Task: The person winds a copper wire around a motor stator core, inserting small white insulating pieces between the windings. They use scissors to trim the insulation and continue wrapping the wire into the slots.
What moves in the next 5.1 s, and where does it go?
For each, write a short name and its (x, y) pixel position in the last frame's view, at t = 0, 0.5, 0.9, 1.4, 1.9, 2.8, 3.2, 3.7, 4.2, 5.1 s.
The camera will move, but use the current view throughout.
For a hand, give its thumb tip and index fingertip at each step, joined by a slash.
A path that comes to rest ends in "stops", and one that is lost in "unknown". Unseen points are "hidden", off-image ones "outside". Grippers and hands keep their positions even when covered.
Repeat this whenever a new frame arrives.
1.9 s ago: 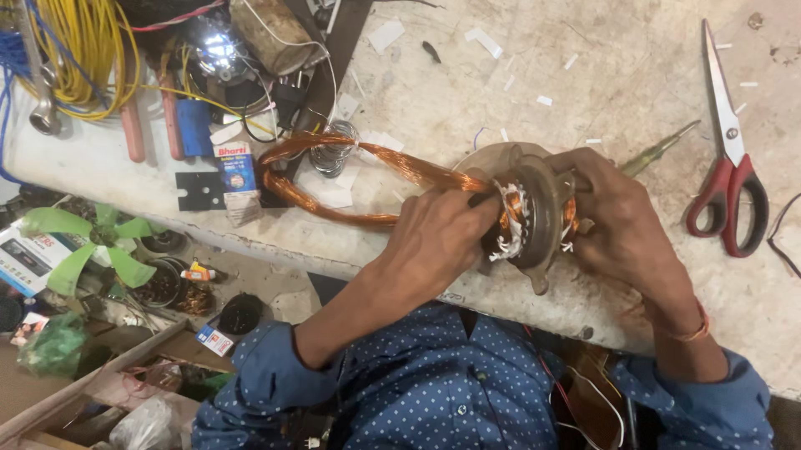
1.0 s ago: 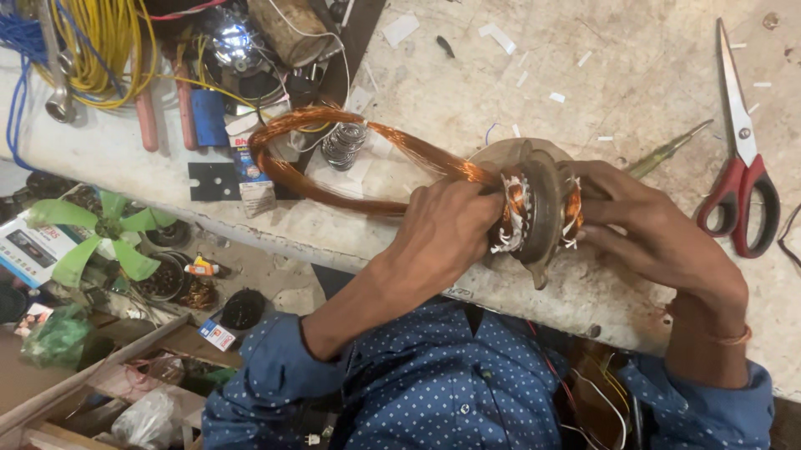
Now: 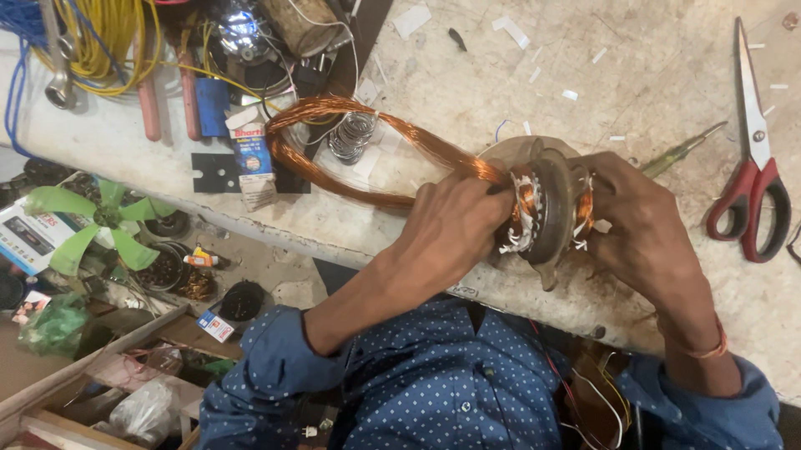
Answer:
motor stator in metal housing: (548, 210) (549, 211) (559, 203) (540, 195) (532, 184) (517, 161) (528, 160) (542, 164) (538, 191) (555, 204)
copper wire coil: (378, 155) (375, 168) (367, 149) (369, 152) (363, 132) (364, 143) (368, 138) (377, 130) (373, 156) (389, 169)
left hand: (481, 223)/(503, 205) (493, 227)/(515, 202) (505, 227)/(519, 207) (496, 220)/(515, 193) (504, 218)/(515, 197) (495, 198)/(512, 191) (495, 212)/(516, 196) (500, 210)/(502, 206) (474, 215)/(516, 202) (388, 156)/(391, 156)
right hand: (580, 229)/(564, 197) (573, 240)/(572, 179) (579, 227)/(580, 184) (591, 227)/(574, 194) (559, 207)/(562, 189) (593, 151)/(571, 135) (599, 151)/(574, 143) (554, 187)/(558, 149) (565, 208)/(556, 182) (601, 195)/(596, 174)

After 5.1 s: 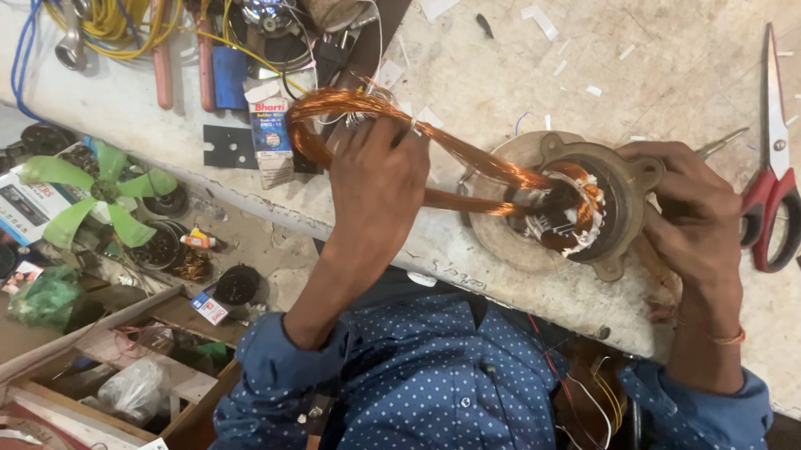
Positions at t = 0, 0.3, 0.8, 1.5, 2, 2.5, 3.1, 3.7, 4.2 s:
motor stator in metal housing: (591, 205) (589, 205) (639, 238) stops
red-handled scissors: (776, 162) (776, 162) (784, 170) (799, 247) (729, 272) (681, 253) (757, 165) (742, 151) (742, 151)
small white insulating paper piece: hidden (447, 171) (544, 245) (640, 228) (765, 192) (740, 170) (660, 178) (679, 257) hidden
left hand: (412, 147)/(415, 147) (440, 181)/(446, 153) (541, 250)/(555, 218) (641, 229)/(661, 209) (769, 196)/(790, 173) (749, 184)/(763, 155) (640, 182)/(673, 151) (674, 261)/(696, 236) (625, 247)/(645, 220)
right hand: (620, 201)/(618, 179) (638, 199)/(638, 176) (737, 237)/(775, 233) (781, 259)/outside (712, 399)/(702, 272) (644, 306)/(648, 272) (713, 236)/(791, 191) (676, 252)/(708, 228) (645, 236)/(668, 224)

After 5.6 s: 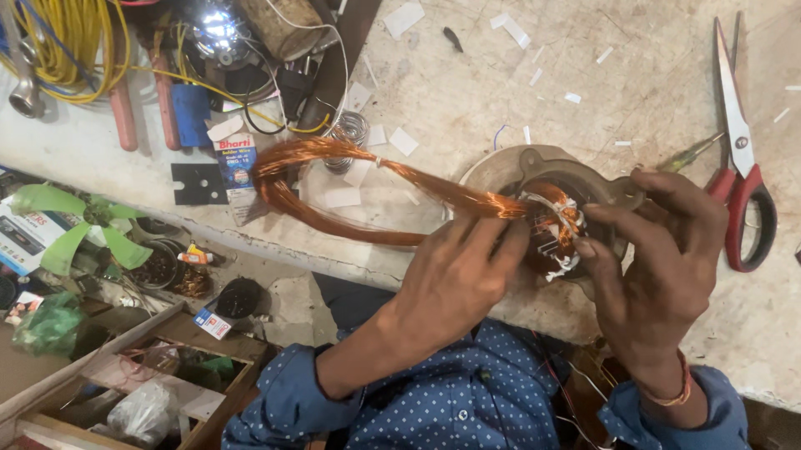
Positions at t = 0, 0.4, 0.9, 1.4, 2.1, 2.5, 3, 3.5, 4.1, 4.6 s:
motor stator in metal housing: (571, 219) (571, 216) (574, 210) (575, 206) (569, 206) (569, 202) (575, 208) (571, 202) (568, 195) (563, 200)
copper wire coil: (382, 195) (371, 215) (374, 193) (370, 214) (385, 188) (371, 198) (383, 199) (384, 193) (392, 187) (389, 187)
left hand: (495, 250)/(518, 215) (495, 250)/(514, 222) (505, 243)/(523, 222) (507, 239)/(527, 203) (513, 234)/(518, 229) (510, 238)/(529, 219) (501, 239)/(523, 211) (493, 244)/(513, 224) (498, 242)/(517, 225) (489, 243)/(515, 224)
right hand: (576, 231)/(601, 205) (570, 232)/(594, 208) (575, 228)/(597, 206) (574, 229)/(596, 206) (569, 227)/(589, 206) (568, 228)/(590, 210) (569, 233)/(592, 210) (580, 223)/(594, 208) (584, 223)/(590, 208) (595, 214)/(609, 196)

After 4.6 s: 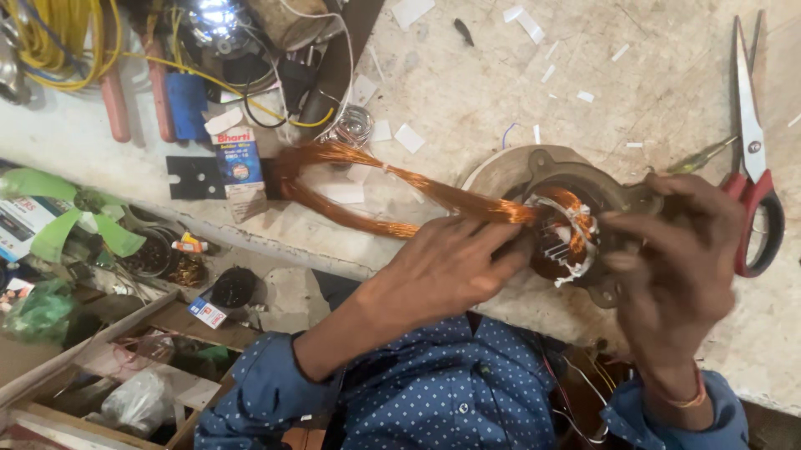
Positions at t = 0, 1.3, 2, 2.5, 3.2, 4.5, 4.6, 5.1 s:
motor stator in metal housing: (578, 222) (560, 241) (565, 235) (559, 248) (568, 262) (553, 254) (549, 252) (562, 259)
copper wire coil: (393, 193) (369, 221) (368, 245) (373, 214) (390, 212) (373, 196) (374, 192) (376, 201)
left hand: (496, 254)/(523, 237) (443, 255)/(494, 238) (339, 293)/(289, 292) (382, 291)/(348, 250) (494, 255)/(519, 230) (462, 264)/(502, 227) (459, 265)/(499, 227) (465, 262)/(505, 223)
right hand: (609, 235)/(623, 216) (571, 204)/(588, 186) (567, 209)/(580, 177) (569, 228)/(579, 178) (547, 229)/(553, 173) (560, 217)/(570, 180) (564, 217)/(563, 179) (613, 190)/(611, 183)

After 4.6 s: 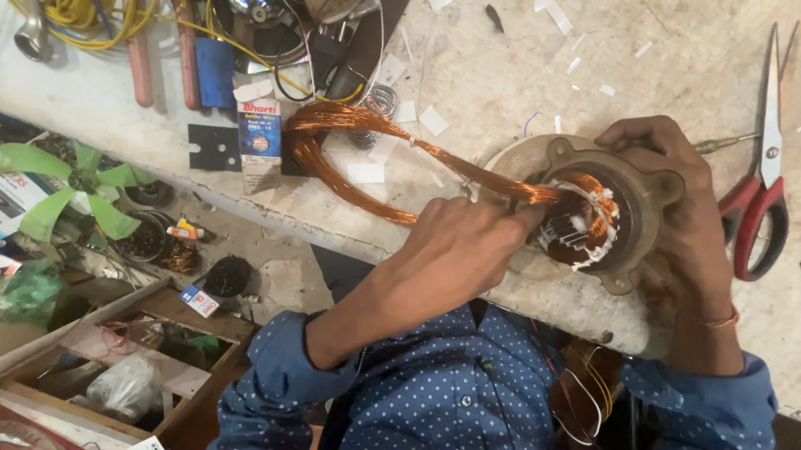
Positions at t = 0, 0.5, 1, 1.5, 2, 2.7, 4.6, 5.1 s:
motor stator in metal housing: (601, 215) (601, 219) (601, 224) (601, 222) (602, 233) stops
copper wire coil: (405, 166) (407, 176) (409, 185) (407, 179) (426, 191) (420, 230) (422, 223) (389, 230)
left hand: (486, 243)/(529, 207) (493, 240)/(535, 203) (498, 238)/(531, 210) (498, 240)/(532, 203) (406, 162)/(407, 130) (421, 166)/(425, 158) (414, 198)/(409, 169) (374, 182)/(362, 167)
right hand: (594, 200)/(594, 163) (641, 177)/(638, 171) (636, 183)/(612, 177) (595, 206)/(600, 173) (695, 227)/(695, 213) (456, 194)/(445, 159) (778, 200)/outside (403, 194)/(399, 173)

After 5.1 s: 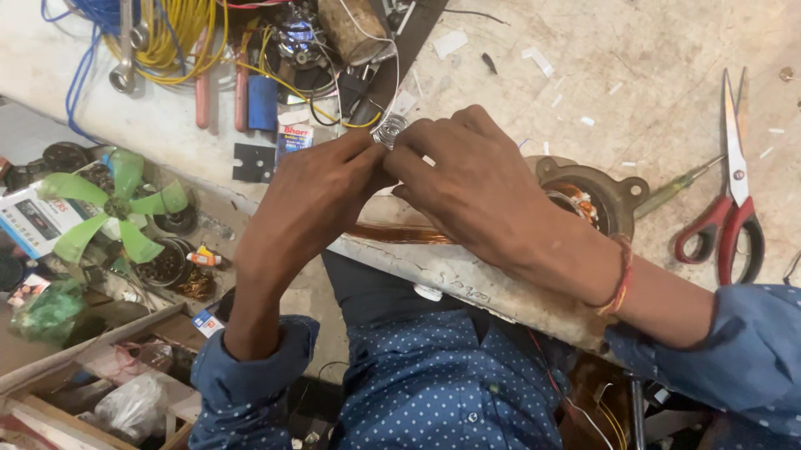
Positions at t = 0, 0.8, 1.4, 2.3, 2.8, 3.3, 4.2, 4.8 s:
copper wire coil: (394, 215) (412, 212) (411, 208) (391, 192) (397, 191) (395, 187) (405, 213) (419, 213)
left hand: (383, 175)/(373, 163) (366, 175)/(386, 172) (360, 167)/(384, 166) (500, 202)/(501, 171) (541, 214)/(539, 170) (491, 205)/(497, 163) (446, 194)/(444, 181) (426, 187)/(435, 186)
right hand: (407, 181)/(404, 164) (462, 194)/(457, 191) (480, 200)/(489, 191) (566, 104)/(567, 92) (544, 68)/(557, 49) unknown

